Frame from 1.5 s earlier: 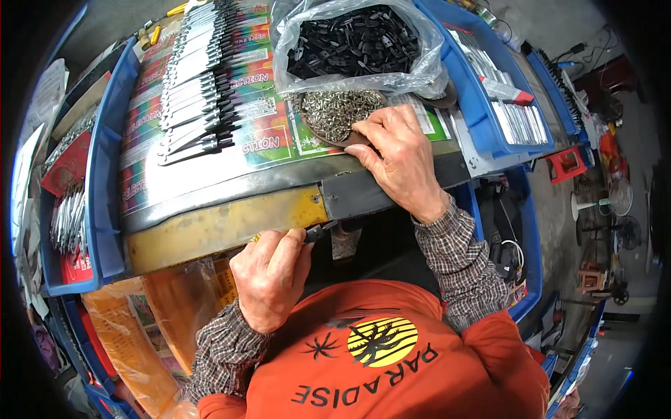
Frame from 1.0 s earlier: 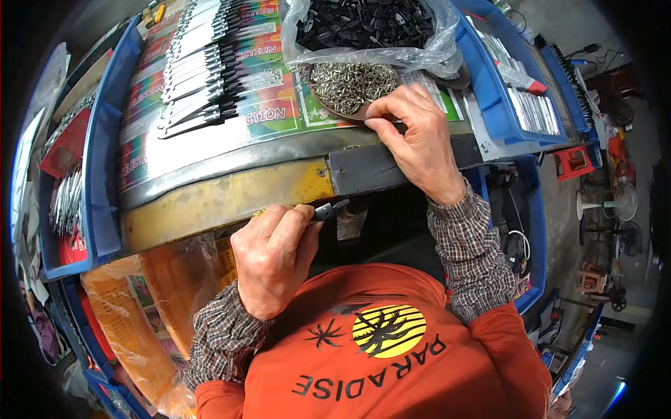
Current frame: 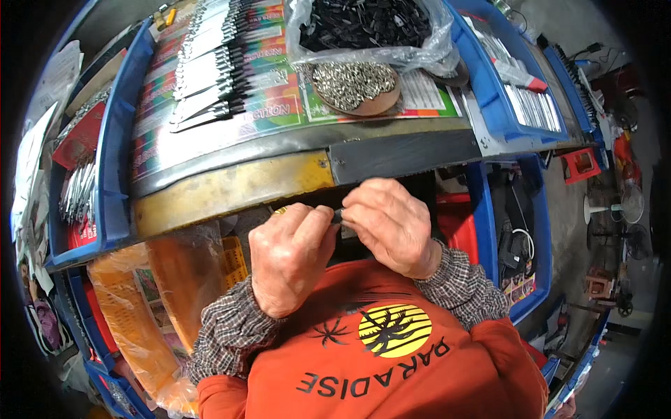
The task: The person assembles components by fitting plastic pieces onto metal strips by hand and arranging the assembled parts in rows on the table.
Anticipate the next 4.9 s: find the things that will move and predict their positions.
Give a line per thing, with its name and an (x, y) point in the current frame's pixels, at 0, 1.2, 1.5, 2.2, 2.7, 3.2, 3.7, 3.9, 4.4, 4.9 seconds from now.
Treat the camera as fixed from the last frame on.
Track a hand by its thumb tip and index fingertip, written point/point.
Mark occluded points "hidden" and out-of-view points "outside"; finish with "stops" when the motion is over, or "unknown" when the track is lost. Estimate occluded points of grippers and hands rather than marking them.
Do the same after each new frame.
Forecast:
metal strip assembly with black plastic tip: (337, 216) (338, 211) (338, 211) (334, 204) (213, 93) (217, 55) hidden hidden hidden hidden
left hand: (327, 228)/(328, 216) (330, 220)/(332, 207) (326, 222)/(326, 210) (322, 216)/(322, 203) (208, 106)/(206, 94) (214, 60)/(218, 50) (214, 56)/(221, 46) (208, 59)/(218, 48) (128, 145)/(128, 140) (87, 210)/(87, 211)
right hand: (351, 221)/(350, 210) (340, 204)/(339, 203) (346, 205)/(336, 202) (345, 198)/(338, 185) (358, 173)/(355, 160) (358, 177)/(357, 165) (361, 174)/(357, 164) (365, 168)/(358, 161) (374, 164)/(367, 158) (374, 162)/(367, 156)

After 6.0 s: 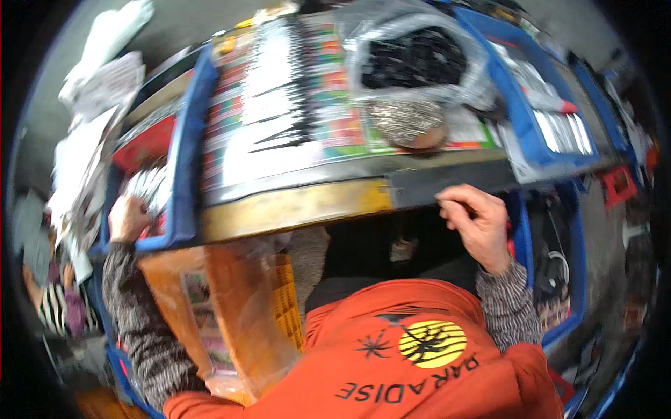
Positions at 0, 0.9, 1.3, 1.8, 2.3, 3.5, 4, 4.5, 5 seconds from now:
narrow pointed metal strip: hidden hidden (192, 178) (262, 183) (285, 193) (402, 234) (411, 232) stops
flat silver metal strip: hidden hidden hidden hidden hidden (439, 224) (416, 234) stops
left hand: (145, 214)/(142, 213) (123, 191)/(118, 181) (183, 191)/(184, 176) (248, 196)/(254, 185) (276, 206)/(282, 194) (403, 238)/(404, 228) (407, 236)/(410, 229) stops
right hand: (445, 200)/(441, 197) (559, 135)/(559, 133) (544, 115)/(541, 109) (540, 118)/(539, 113) (539, 120)/(536, 109) (429, 237)/(433, 224) (409, 247)/(403, 210) (408, 247)/(400, 207) (407, 246)/(399, 206)

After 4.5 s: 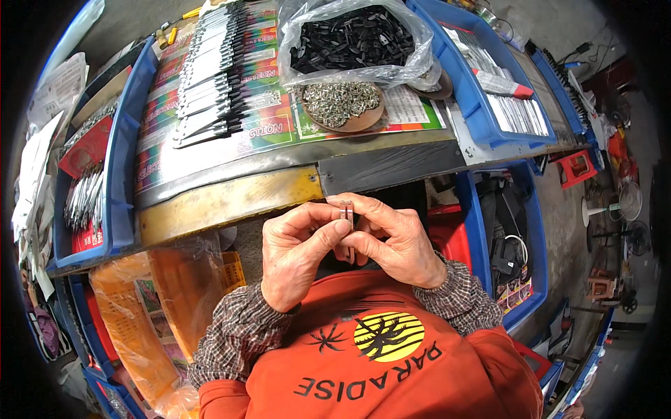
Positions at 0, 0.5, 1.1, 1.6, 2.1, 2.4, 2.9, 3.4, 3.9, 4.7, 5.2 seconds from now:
narrow pointed metal strip: (343, 217) (344, 216) (348, 234) (353, 220) (346, 215) (340, 214) (307, 195) (302, 192) (302, 190) (305, 199) (332, 223)
flat silver metal strip: (350, 219) (351, 217) (354, 233) (357, 218) (352, 211) (346, 210) (312, 193) (306, 190) (307, 188) (309, 196) (336, 221)
small black plastic piece: hidden hidden hidden hidden hidden hidden hidden hidden hidden (346, 99) (350, 200)
left hand: (342, 225)/(348, 217) (343, 224)/(349, 218) (349, 241)/(352, 238) (352, 232)/(345, 215) (344, 220)/(344, 209) (334, 223)/(336, 209) (299, 205)/(298, 194) (295, 204)/(295, 192) (294, 200)/(294, 190) (294, 207)/(294, 197) (321, 233)/(323, 221)
right hand: (345, 238)/(333, 195) (344, 236)/(332, 194) (357, 234)/(349, 216) (360, 221)/(355, 210) (354, 215)/(352, 202) (353, 209)/(350, 194) (360, 60)/(359, 56) (347, 68)/(341, 58) (338, 69)/(339, 62) (356, 102)/(352, 87) (357, 202)/(349, 187)

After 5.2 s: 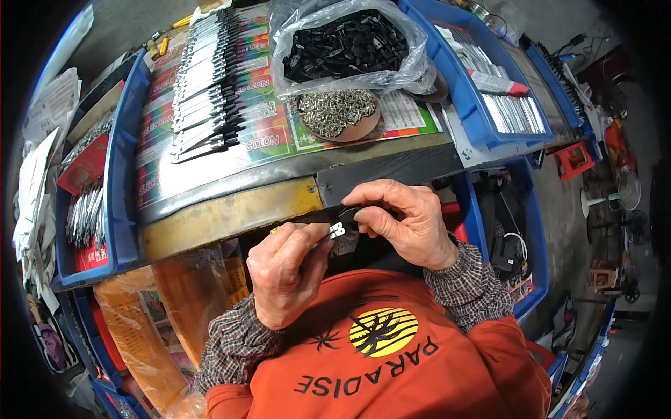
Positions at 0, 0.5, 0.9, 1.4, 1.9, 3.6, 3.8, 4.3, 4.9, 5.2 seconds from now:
narrow pointed metal strip: (332, 233) (341, 245) (344, 250) (346, 257) (351, 265) (352, 273) (351, 271) (351, 259) (315, 227) (306, 226)
flat silver metal strip: (337, 230) (345, 244) (347, 249) (349, 256) (354, 264) (354, 272) (354, 270) (354, 259) (318, 226) (309, 225)
small black plastic piece: (349, 211) (347, 233) (348, 244) (355, 250) (358, 262) (360, 271) (360, 269) (359, 257) (326, 222) (317, 221)
left hand: (322, 242)/(323, 231) (329, 251)/(332, 241) (334, 257)/(336, 248) (337, 264)/(337, 256) (340, 274)/(343, 265) (343, 278)/(345, 269) (342, 277)/(345, 268) (342, 265)/(344, 255) (308, 236)/(306, 225) (298, 236)/(295, 224)
right hand: (357, 212)/(348, 198) (356, 227)/(347, 221) (354, 237)/(347, 234) (355, 262)/(349, 244) (356, 272)/(354, 257) (360, 275)/(359, 267) (359, 274)/(357, 264) (360, 265)/(356, 250) (367, 155)/(367, 136) (360, 145)/(360, 120)

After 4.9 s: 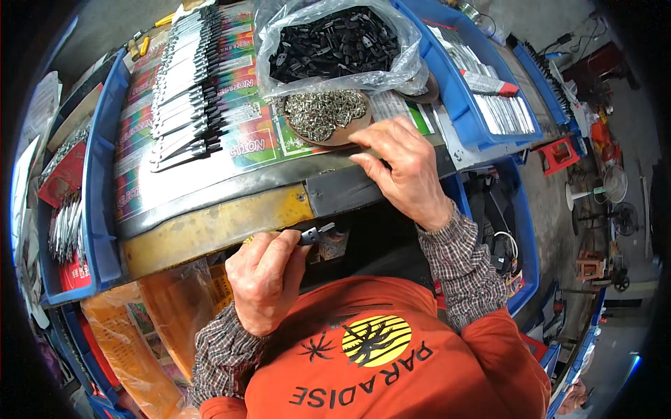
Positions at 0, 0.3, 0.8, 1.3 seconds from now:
right hand: (358, 160)/(358, 140) (349, 149)/(349, 124) (353, 146)/(351, 131) (353, 170)/(356, 165)

